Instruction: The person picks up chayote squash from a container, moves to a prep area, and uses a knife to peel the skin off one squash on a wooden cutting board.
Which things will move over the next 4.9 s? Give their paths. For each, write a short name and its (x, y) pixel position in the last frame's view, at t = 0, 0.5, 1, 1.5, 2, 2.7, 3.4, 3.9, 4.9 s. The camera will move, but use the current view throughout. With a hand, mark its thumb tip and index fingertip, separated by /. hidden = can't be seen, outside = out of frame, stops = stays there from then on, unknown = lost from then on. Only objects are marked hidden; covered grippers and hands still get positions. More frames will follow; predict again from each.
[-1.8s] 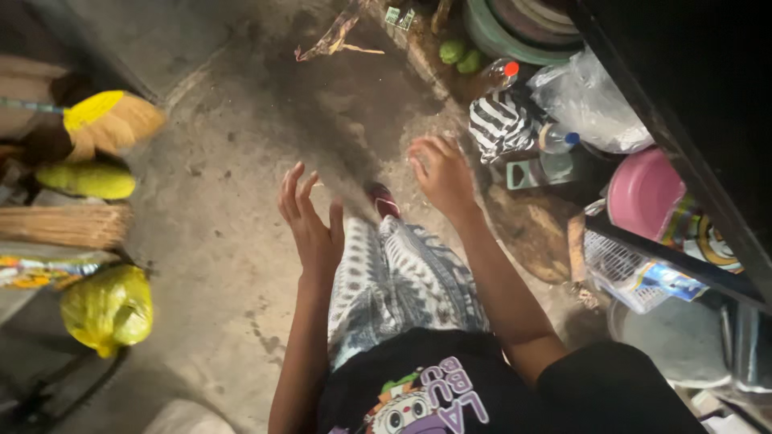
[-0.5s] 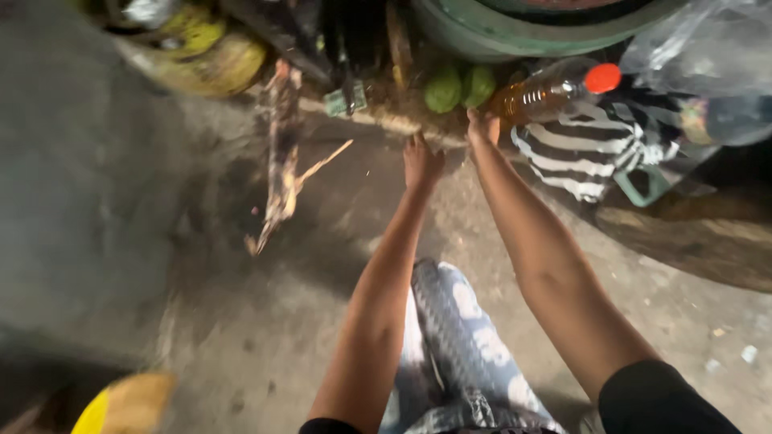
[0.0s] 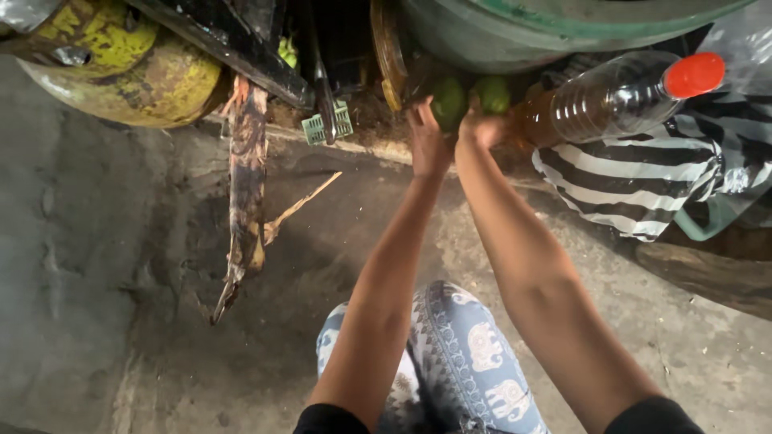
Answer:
larger green chayote: (446, 102) (472, 191) hidden hidden hidden hidden hidden hidden hidden
smaller green chayote: (490, 95) (533, 212) hidden hidden hidden hidden hidden hidden hidden
left hand: (457, 127)/(428, 94) (481, 168)/(442, 127) outside/(551, 347) outside outside unknown
right hand: (471, 93)/(499, 101) (498, 138)/(534, 141) (690, 403)/(645, 342) outside outside unknown

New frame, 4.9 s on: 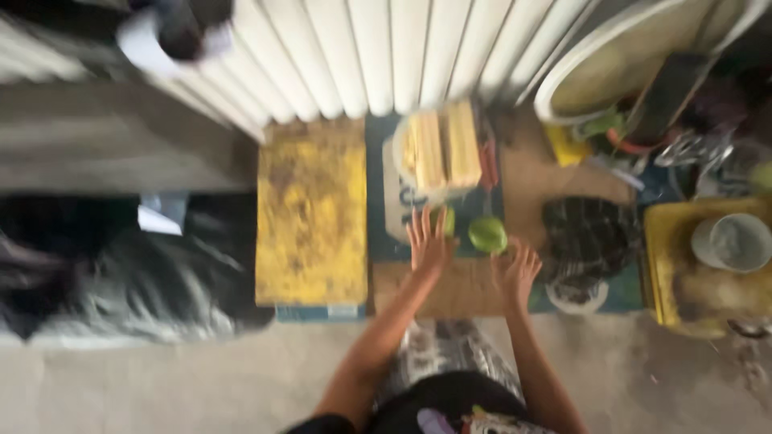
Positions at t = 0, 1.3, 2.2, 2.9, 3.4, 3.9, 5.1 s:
larger green chayote: (444, 222) (413, 221) stops
left hand: (457, 243)/(441, 210) (210, 353)/(134, 353) outside outside outside (107, 190)/(40, 168) (445, 280)/(439, 249)
right hand: (493, 254)/(517, 238) (275, 285)/(288, 243) (120, 191)/(144, 146) (245, 188)/(271, 168) (246, 201)/(261, 181) (220, 230)/(244, 207) (470, 312)/(495, 304)

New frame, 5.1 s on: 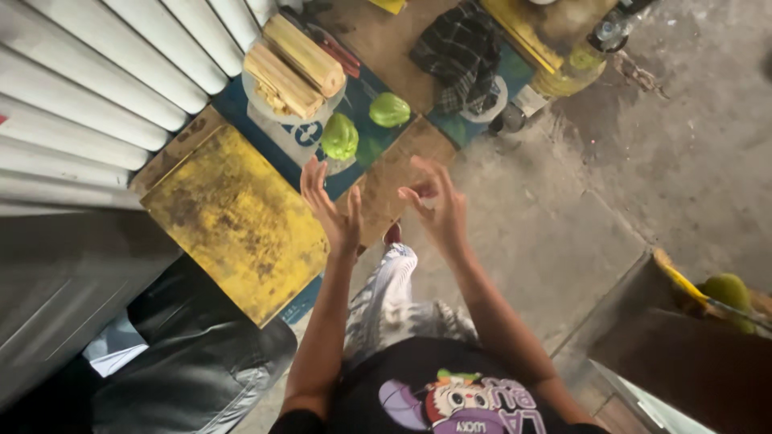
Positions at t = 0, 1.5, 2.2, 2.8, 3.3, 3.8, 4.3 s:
larger green chayote: (339, 137) (339, 137) (364, 250) (289, 352) (267, 329) stops
red-handled knife: (333, 48) (333, 48) (418, 153) (355, 196) (315, 272) (321, 289) (320, 297)
left hand: (357, 186)/(324, 163) (369, 208)/(344, 198) (367, 244)/(357, 226) (307, 328)/(295, 297) (305, 301)/(267, 297) (304, 305)/(284, 307) (299, 304)/(282, 309)
right hand: (404, 192)/(417, 164) (396, 136)/(397, 123) (432, 185)/(420, 170) (369, 225)/(366, 215) (342, 291)/(340, 278) (351, 293)/(338, 280) (353, 301)/(333, 283)

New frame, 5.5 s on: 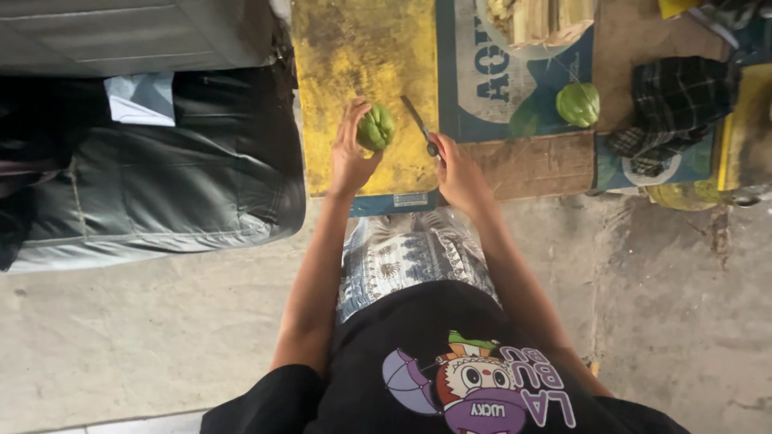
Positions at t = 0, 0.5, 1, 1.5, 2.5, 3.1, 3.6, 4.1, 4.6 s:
larger green chayote: (375, 127) (383, 124) (513, 104) (505, 130) stops
smaller green chayote: (578, 104) (578, 104) (578, 104) (578, 104) (575, 128) (482, 106) (353, 128) (378, 128) (379, 133)
red-handled knife: (426, 133) (452, 124) (549, 124) (604, 106) (609, 92) (585, 97) (496, 110) (413, 147) (400, 148)
left hand: (382, 146)/(368, 106) (378, 150)/(372, 101) (490, 134)/(490, 79) (513, 128)/(536, 88) (565, 147)/(579, 108) (481, 116)/(471, 101) (360, 135)/(332, 132) (384, 148)/(358, 121) (383, 150)/(360, 122)
right hand: (439, 162)/(437, 133) (456, 164)/(464, 134) (531, 159)/(543, 161) (580, 142)/(588, 149) (585, 133)/(593, 134) (563, 138)/(568, 138) (499, 141)/(494, 132) (429, 175)/(429, 160) (418, 182)/(417, 159)

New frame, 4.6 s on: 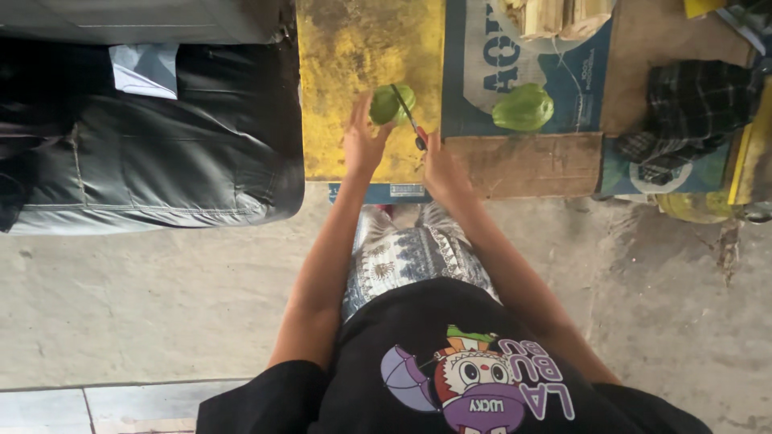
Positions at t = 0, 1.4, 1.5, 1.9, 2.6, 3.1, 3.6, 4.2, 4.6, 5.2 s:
red-handled knife: (411, 121) (427, 111) (428, 111) (423, 110) (416, 115) (426, 110) (413, 116) (412, 114) (413, 112) (432, 100)
left hand: (393, 122)/(372, 92) (389, 123)/(393, 81) (392, 120)/(387, 76) (387, 112)/(361, 83) (389, 110)/(372, 83) (393, 116)/(374, 86) (390, 111)/(377, 89) (395, 118)/(374, 89) (389, 112)/(371, 80) (391, 123)/(368, 84)
right hand: (428, 158)/(429, 133) (435, 147)/(439, 121) (436, 147)/(439, 121) (434, 143)/(436, 118) (427, 148)/(428, 120) (432, 145)/(439, 113) (428, 150)/(427, 122) (417, 147)/(426, 134) (418, 144)/(427, 135) (432, 133)/(439, 118)

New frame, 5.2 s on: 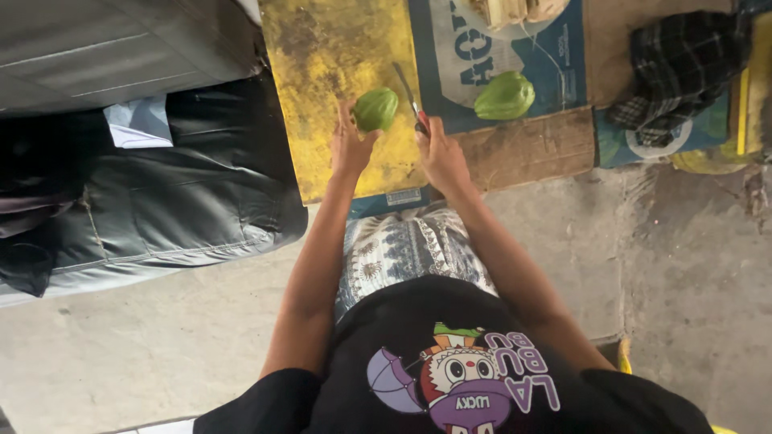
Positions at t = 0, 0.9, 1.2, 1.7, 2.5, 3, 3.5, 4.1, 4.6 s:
red-handled knife: (413, 104) (411, 121) (411, 118) (410, 118) (390, 131) (381, 123) (373, 116) (374, 117) (383, 126)
left hand: (379, 132)/(351, 98) (389, 123)/(367, 90) (390, 123)/(368, 88) (389, 123)/(371, 89) (376, 131)/(342, 103) stops
right hand: (418, 136)/(422, 120) (418, 148)/(426, 139) (417, 147)/(427, 136) (417, 147)/(426, 138) (407, 157)/(404, 140) (400, 149)/(392, 132) (389, 139)/(384, 122) (389, 141)/(385, 126) (401, 154)/(394, 135)

